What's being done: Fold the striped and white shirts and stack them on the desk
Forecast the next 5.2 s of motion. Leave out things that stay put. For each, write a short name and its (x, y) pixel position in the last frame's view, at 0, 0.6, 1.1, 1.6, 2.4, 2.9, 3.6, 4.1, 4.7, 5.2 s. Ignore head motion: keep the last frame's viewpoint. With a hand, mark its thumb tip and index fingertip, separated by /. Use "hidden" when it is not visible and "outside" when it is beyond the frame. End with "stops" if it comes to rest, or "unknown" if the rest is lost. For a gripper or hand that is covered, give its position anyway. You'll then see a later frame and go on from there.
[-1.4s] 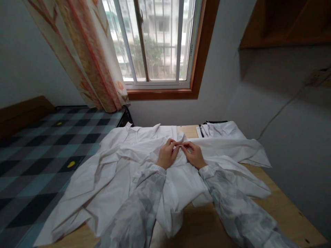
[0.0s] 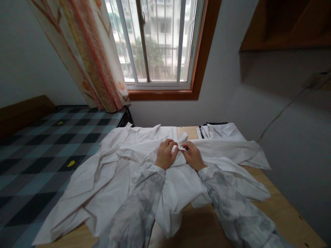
left hand: (177, 148)/(178, 147) (180, 146)/(179, 147) (180, 147)/(180, 146) (180, 146)/(179, 146) (184, 149)/(181, 151) (184, 150)/(182, 152) (181, 148)/(179, 149) (182, 147)/(179, 148) (171, 133)/(170, 134) (188, 153)/(181, 151)
right hand: (181, 149)/(181, 149) (181, 151)/(181, 148) (180, 148)/(180, 143) (181, 147)/(180, 144) (182, 148)/(181, 145) (183, 148)/(181, 146) (181, 150)/(177, 148) (183, 148)/(180, 149) (183, 148)/(186, 155) (187, 146)/(189, 148)

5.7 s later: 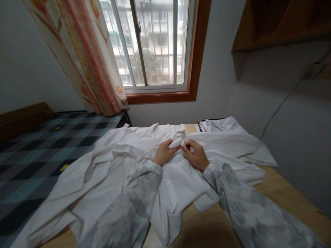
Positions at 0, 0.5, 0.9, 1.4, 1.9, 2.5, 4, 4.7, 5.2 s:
left hand: (181, 147)/(175, 148) (180, 144)/(178, 148) (182, 146)/(179, 149) (180, 144)/(177, 151) (181, 144)/(177, 150) (180, 145)/(177, 151) (180, 148)/(181, 147) stops

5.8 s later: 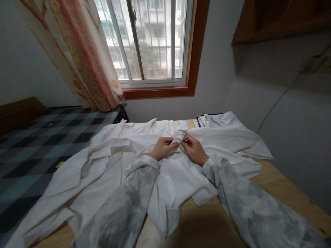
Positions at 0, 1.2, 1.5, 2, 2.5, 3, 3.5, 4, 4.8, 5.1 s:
white button-up shirt: (178, 162) (178, 161) (178, 161) (177, 161) (177, 156) (177, 150) (176, 141) (180, 137) (182, 143) (180, 145)
left hand: (179, 145)/(181, 144) (182, 145)/(182, 145) (181, 145)/(180, 147) (180, 146)/(179, 148) (172, 132)/(171, 139) (150, 142)/(145, 137) (127, 116)/(123, 121) (161, 137)/(159, 132) (154, 152)/(153, 153) (169, 152)/(165, 155)
right hand: (180, 142)/(181, 144) (180, 142)/(180, 144) (181, 143)/(181, 145) (179, 143)/(178, 144) (189, 142)/(188, 140) (208, 130)/(208, 128) (223, 107)/(223, 108) (202, 127)/(202, 125) (210, 142)/(207, 141) (195, 144)/(191, 139)

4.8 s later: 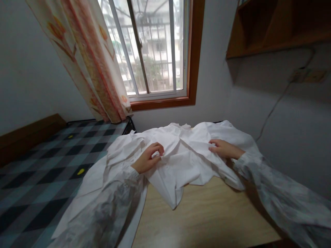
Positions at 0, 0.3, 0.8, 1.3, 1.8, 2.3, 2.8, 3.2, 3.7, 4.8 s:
left hand: (162, 158)/(161, 159) (174, 158)/(171, 161) (176, 155)/(174, 155) (178, 151)/(177, 152) stops
right hand: (210, 148)/(208, 147) (197, 150)/(193, 146) (192, 149)/(193, 150) (178, 146)/(179, 151) (179, 151)/(178, 151) (178, 152)/(179, 151) (179, 153)/(178, 154) (178, 151)/(178, 152) stops

